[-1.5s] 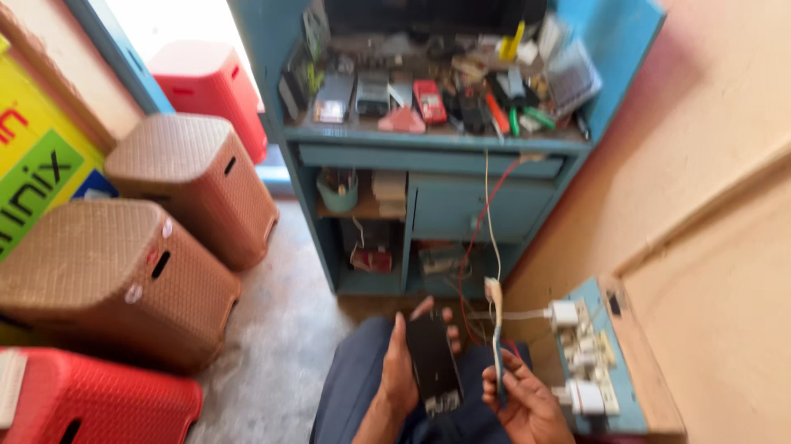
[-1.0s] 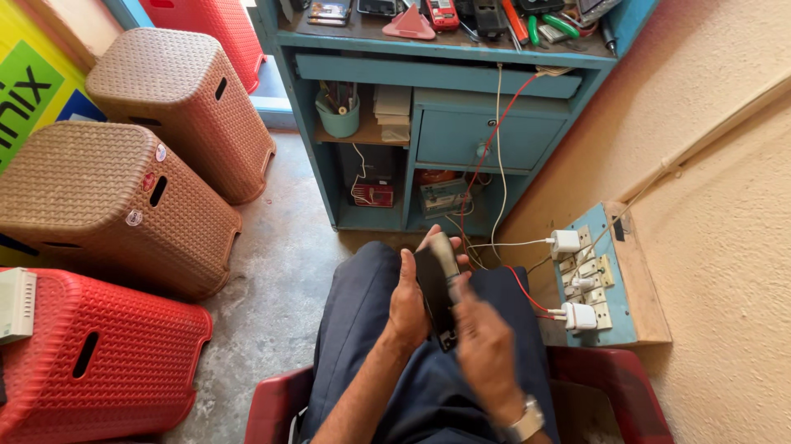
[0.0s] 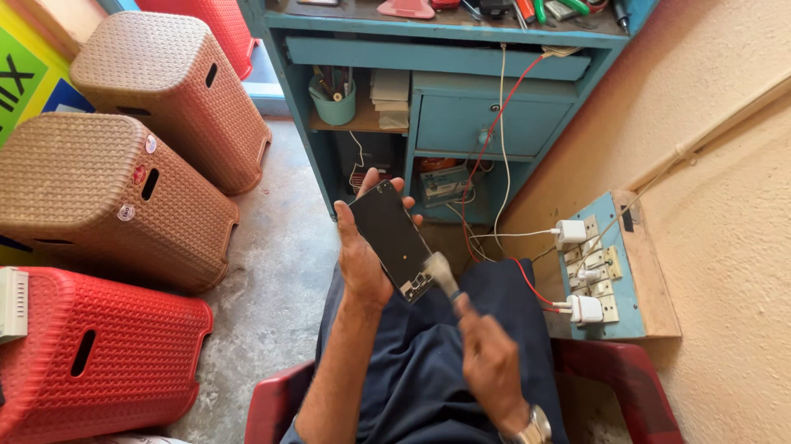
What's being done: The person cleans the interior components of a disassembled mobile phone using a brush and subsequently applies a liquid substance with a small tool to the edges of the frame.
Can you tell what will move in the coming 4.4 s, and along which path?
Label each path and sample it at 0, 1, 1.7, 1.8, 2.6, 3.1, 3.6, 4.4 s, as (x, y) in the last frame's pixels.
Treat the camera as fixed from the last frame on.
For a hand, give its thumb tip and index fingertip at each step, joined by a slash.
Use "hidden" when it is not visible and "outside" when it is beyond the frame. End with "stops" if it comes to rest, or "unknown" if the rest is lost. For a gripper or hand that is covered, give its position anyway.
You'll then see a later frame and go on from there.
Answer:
black disassembled phone frame: (393, 241) (384, 250) (404, 264) (404, 256) (389, 251) (388, 251) (376, 251) (371, 260)
white and blue toothbrush: (460, 302) (472, 307) (429, 242) (399, 269) (457, 316) (409, 314) (429, 336) (458, 333)
left hand: (335, 203)/(374, 170) (323, 214)/(364, 180) (355, 224)/(396, 194) (352, 224)/(392, 195) (328, 213)/(371, 180) (324, 212)/(368, 178) (309, 217)/(352, 183) (304, 223)/(346, 192)
right hand: (464, 327)/(461, 299) (475, 329)/(474, 302) (429, 279)/(423, 271) (424, 282)/(416, 266) (469, 336)/(465, 311) (422, 334)/(412, 303) (442, 354)/(434, 327) (469, 353)/(461, 327)

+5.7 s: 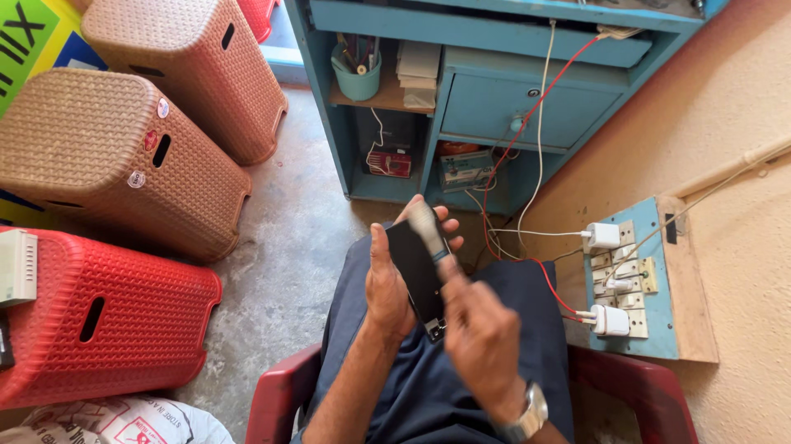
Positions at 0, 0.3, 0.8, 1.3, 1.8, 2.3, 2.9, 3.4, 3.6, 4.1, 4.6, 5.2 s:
black disassembled phone frame: (419, 276) (433, 264) (388, 255) (415, 270) (414, 267) (423, 271) (393, 255) (404, 263) (391, 256) (410, 268) (385, 242) (438, 238)
white and blue toothbrush: (444, 259) (419, 273) (470, 357) (446, 262) (423, 279) (423, 275) (447, 338) (420, 316) (451, 345) (439, 258) (544, 265) outside
left hand: (368, 226)/(419, 197) (369, 226)/(423, 198) (320, 212)/(368, 180) (356, 222)/(404, 194) (353, 224)/(403, 195) (367, 224)/(417, 198) (324, 215)/(373, 180) (336, 215)/(388, 182) (322, 213)/(373, 177) (351, 223)/(403, 192) (320, 198)/(365, 170) (432, 193)/(447, 189)
right hand: (444, 289)/(442, 256) (435, 296)/(430, 264) (483, 377)/(478, 351) (447, 301)/(440, 272) (435, 303)/(427, 272) (440, 301)/(433, 271) (474, 350)/(469, 335) (440, 345)/(432, 315) (462, 362)/(455, 333) (451, 290)/(447, 258) (552, 278)/(560, 254) outside

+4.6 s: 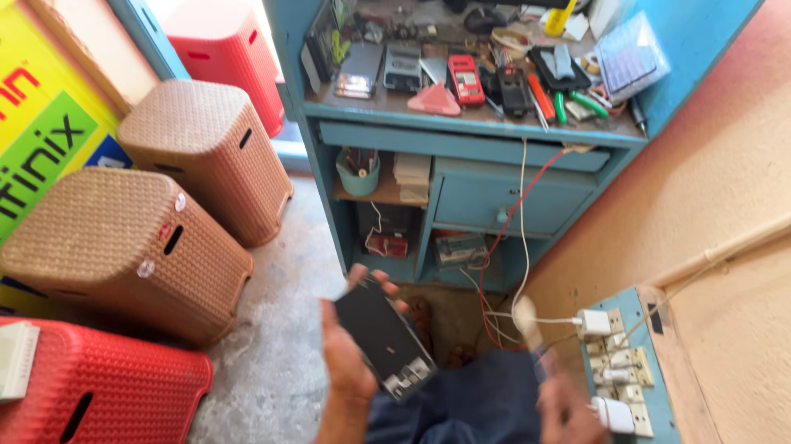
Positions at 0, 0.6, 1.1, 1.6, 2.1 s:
black disassembled phone frame: (383, 339) (435, 331) (435, 327) (437, 329) (442, 346)
white and blue toothbrush: (541, 358) (562, 80) (550, 93) stops
flat grey and black phone panel: (403, 67) (403, 67) (399, 61) (415, 14) (515, 210)
left hand: (321, 297)/(364, 268) (427, 287)/(442, 280) (435, 303)/(452, 287) (435, 304)/(452, 289) (435, 311)/(448, 295)
right hand: (551, 373)/(555, 347) (554, 76)/(563, 61) (396, 91)/(388, 59) (412, 26)/(411, 7) (552, 246)/(543, 233)

